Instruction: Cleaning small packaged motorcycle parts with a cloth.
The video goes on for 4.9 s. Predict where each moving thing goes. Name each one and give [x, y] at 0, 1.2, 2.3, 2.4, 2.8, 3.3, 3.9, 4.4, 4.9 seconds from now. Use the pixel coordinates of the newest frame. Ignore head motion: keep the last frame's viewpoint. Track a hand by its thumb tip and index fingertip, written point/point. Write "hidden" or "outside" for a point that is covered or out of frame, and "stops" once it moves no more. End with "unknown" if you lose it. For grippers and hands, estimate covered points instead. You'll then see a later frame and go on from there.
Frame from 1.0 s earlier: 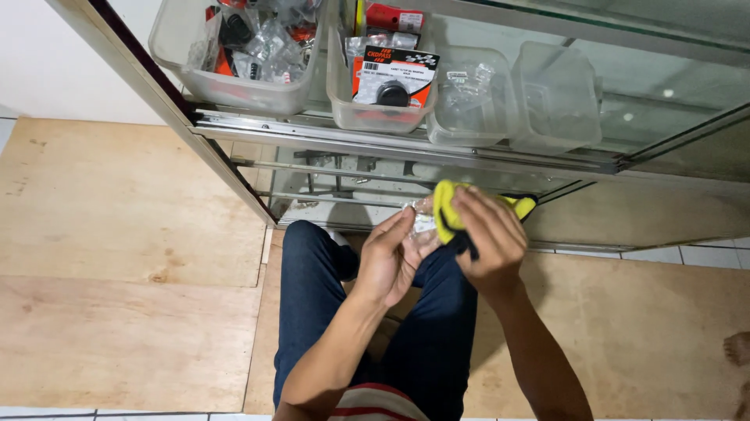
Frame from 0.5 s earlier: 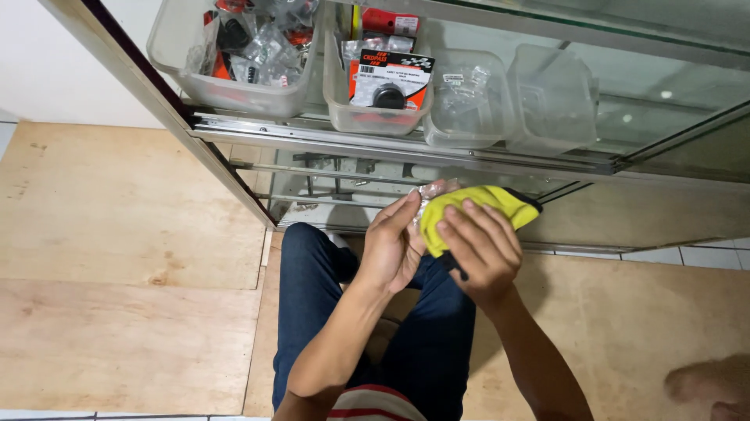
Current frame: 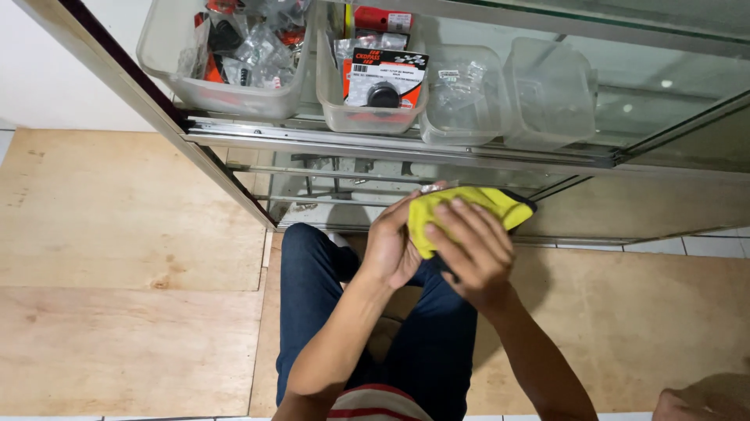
yellow cloth with black trim: [465, 218] [461, 243] [465, 275] [459, 264] [490, 230] [492, 215] [491, 213] [485, 201] [476, 198]
small clear parts packet with white label: [431, 191] [432, 218] [447, 235] [445, 228] [418, 211] [416, 218] [419, 220] [419, 215] [414, 221]
left hand: [408, 196]/[437, 187] [407, 208]/[442, 201] [419, 229]/[439, 200] [409, 223]/[434, 212] [402, 204]/[424, 186] [395, 212]/[421, 196] [399, 213]/[426, 197] [399, 209]/[427, 196] [387, 215]/[419, 199]
right hand: [451, 247]/[441, 217] [435, 281]/[428, 251] [474, 271]/[473, 260] [466, 273]/[465, 257] [491, 243]/[493, 223] [476, 232]/[474, 201] [470, 236]/[471, 204] [471, 218]/[468, 191] [459, 219]/[458, 191]

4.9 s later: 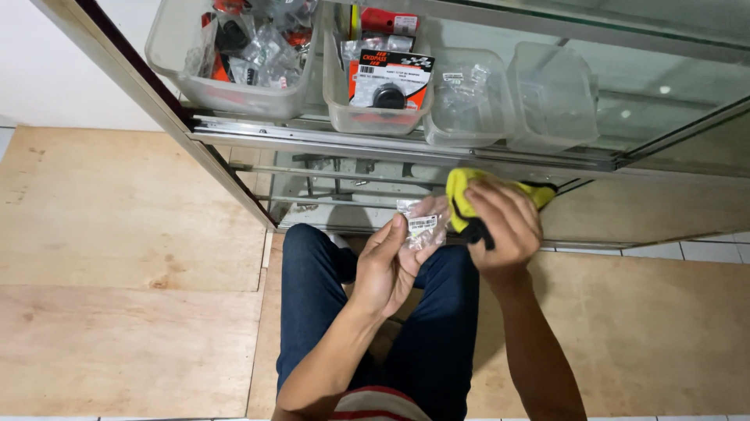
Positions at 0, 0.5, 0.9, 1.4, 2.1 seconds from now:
yellow cloth with black trim: [485, 201] [471, 209] [459, 224] [476, 200] [487, 198]
small clear parts packet with white label: [422, 223] [417, 221] [419, 222] [421, 223] [420, 198]
left hand: [395, 217]/[427, 201] [397, 217]/[429, 206] [392, 208]/[432, 200] [403, 216]/[427, 203] [405, 195]/[426, 180]
right hand: [468, 222]/[466, 194] [448, 229]/[440, 212] [448, 253]/[440, 223] [461, 213]/[455, 187] [483, 216]/[487, 186]

